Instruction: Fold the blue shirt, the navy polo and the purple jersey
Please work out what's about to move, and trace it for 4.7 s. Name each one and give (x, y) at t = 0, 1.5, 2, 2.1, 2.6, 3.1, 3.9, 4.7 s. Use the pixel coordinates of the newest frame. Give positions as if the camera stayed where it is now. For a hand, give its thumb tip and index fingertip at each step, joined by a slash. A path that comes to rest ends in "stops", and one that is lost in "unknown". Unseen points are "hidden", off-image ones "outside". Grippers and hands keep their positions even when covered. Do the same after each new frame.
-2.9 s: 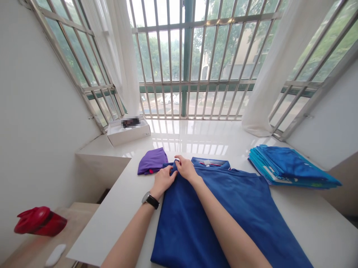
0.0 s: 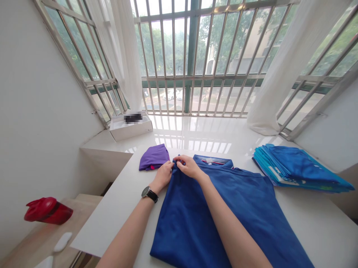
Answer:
navy polo shirt: (222, 210) (218, 206) (218, 209) (218, 209) (217, 209) (219, 219) (213, 206) (214, 208)
left hand: (174, 169)/(177, 169) (175, 177)/(174, 172) (184, 173)/(182, 163) (190, 175)/(185, 162) (192, 180)/(184, 164) (211, 177)/(205, 160) (247, 180)/(249, 165) (251, 186)/(253, 181)
right hand: (178, 163)/(173, 161) (175, 166)/(172, 161) (222, 166)/(219, 165) (239, 170)/(237, 170) (246, 184)/(244, 182) (258, 183)/(259, 179) (257, 187)/(255, 184) (265, 185)/(268, 190)

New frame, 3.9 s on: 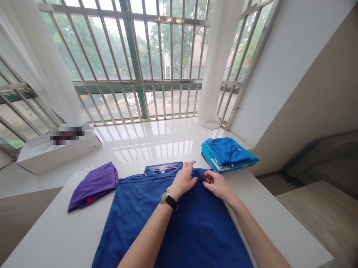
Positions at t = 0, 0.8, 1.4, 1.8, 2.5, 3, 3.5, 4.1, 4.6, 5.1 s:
navy polo shirt: (168, 220) (168, 222) (168, 224) (169, 221) (168, 220) (169, 223) (172, 237) (171, 227) (170, 224) (170, 223)
left hand: (195, 179)/(196, 163) (192, 188)/(195, 181) (194, 183)/(194, 180) (197, 174)/(197, 176) (204, 171)/(201, 170) (202, 169)/(200, 166) (130, 183)/(133, 181) (123, 185)/(124, 181) (123, 183)/(124, 182) (122, 180)/(123, 181)
right hand: (203, 182)/(202, 180) (211, 177)/(214, 180) (201, 177)/(204, 181) (201, 177)/(200, 174) (208, 177)/(206, 173) (206, 177)/(202, 174) (200, 174)/(198, 170) (199, 169)/(202, 168) stops

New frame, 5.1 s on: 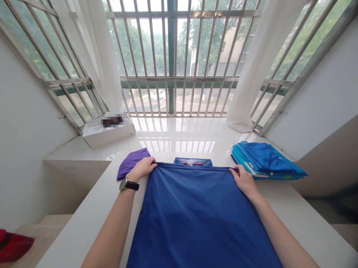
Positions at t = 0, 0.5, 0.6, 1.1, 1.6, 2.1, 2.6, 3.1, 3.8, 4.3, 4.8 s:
navy polo shirt: (197, 212) (197, 212) (197, 212) (197, 211) (198, 215) (198, 218) (199, 218) (199, 219) (204, 228) (208, 223) (209, 219)
left hand: (156, 164)/(156, 165) (156, 165)/(155, 165) (156, 165)/(155, 165) (156, 165)/(156, 165) (149, 176)/(149, 171) (137, 263)/(137, 235) outside/(132, 254) outside outside outside outside
right hand: (230, 169)/(233, 170) (231, 168)/(232, 169) (232, 168)/(232, 167) (228, 170)/(227, 171) (228, 171)/(226, 172) (214, 172)/(213, 170) (147, 169)/(153, 167) (149, 174)/(154, 168) (163, 166)/(165, 161) (181, 167)/(185, 162) (181, 169)/(184, 163)

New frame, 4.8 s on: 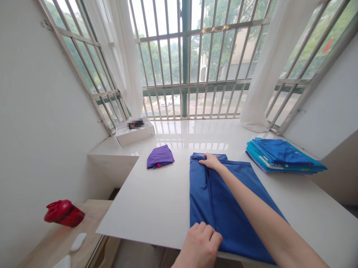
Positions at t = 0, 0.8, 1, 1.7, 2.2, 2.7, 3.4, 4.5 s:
left hand: (211, 243)/(217, 243) (217, 244)/(221, 247) (218, 229)/(217, 235) (215, 230)/(214, 235) (218, 232)/(215, 235) (223, 242)/(215, 242) (207, 186)/(209, 181) (256, 168)/(257, 172)
right hand: (200, 162)/(201, 158) (203, 157)/(200, 156) (203, 156)/(203, 157) (204, 156)/(202, 157) (197, 158)/(195, 156) (194, 169)/(193, 158) (257, 186)/(255, 184) (293, 251)/outside

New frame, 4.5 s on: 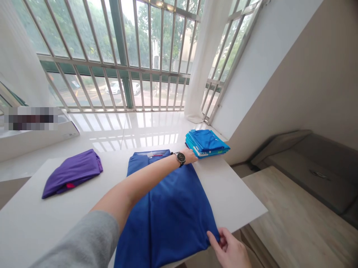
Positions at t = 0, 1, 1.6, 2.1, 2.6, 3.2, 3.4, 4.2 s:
navy polo shirt: (161, 203) (151, 207) (152, 204) (146, 198) (146, 192) (146, 192) stops
left hand: (190, 159)/(191, 162) (161, 160)/(160, 165) (160, 223)/(156, 204) (148, 204)/(145, 198) (152, 206)/(151, 193) (148, 210)/(151, 204) (150, 216)/(151, 208) (156, 216)/(155, 192)
right hand: (209, 230)/(215, 242) (176, 258)/(167, 262) (169, 183)/(168, 184) (161, 157)/(160, 160) (159, 152)/(160, 153) (157, 153)/(159, 153) (157, 153)/(159, 153) (155, 155)/(156, 150)

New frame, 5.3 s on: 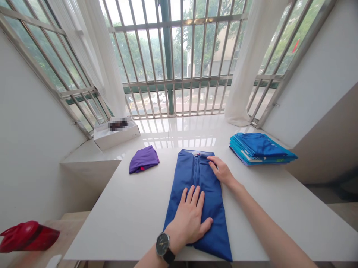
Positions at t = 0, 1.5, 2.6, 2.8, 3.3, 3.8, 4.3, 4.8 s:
navy polo shirt: (197, 194) (201, 173) stops
left hand: (214, 220)/(206, 193) (171, 178)/(170, 171) (172, 173)/(172, 173) (175, 173)/(176, 172) (177, 175)/(176, 172) (177, 175)/(177, 174) (174, 171)/(173, 174) (174, 171)/(172, 174)
right hand: (209, 163)/(205, 159) (243, 189)/(244, 191) (242, 178)/(242, 178) (227, 170)/(225, 170) (217, 176)/(220, 175) (217, 174)/(222, 175) (218, 172)/(219, 173) (215, 168)/(217, 171)

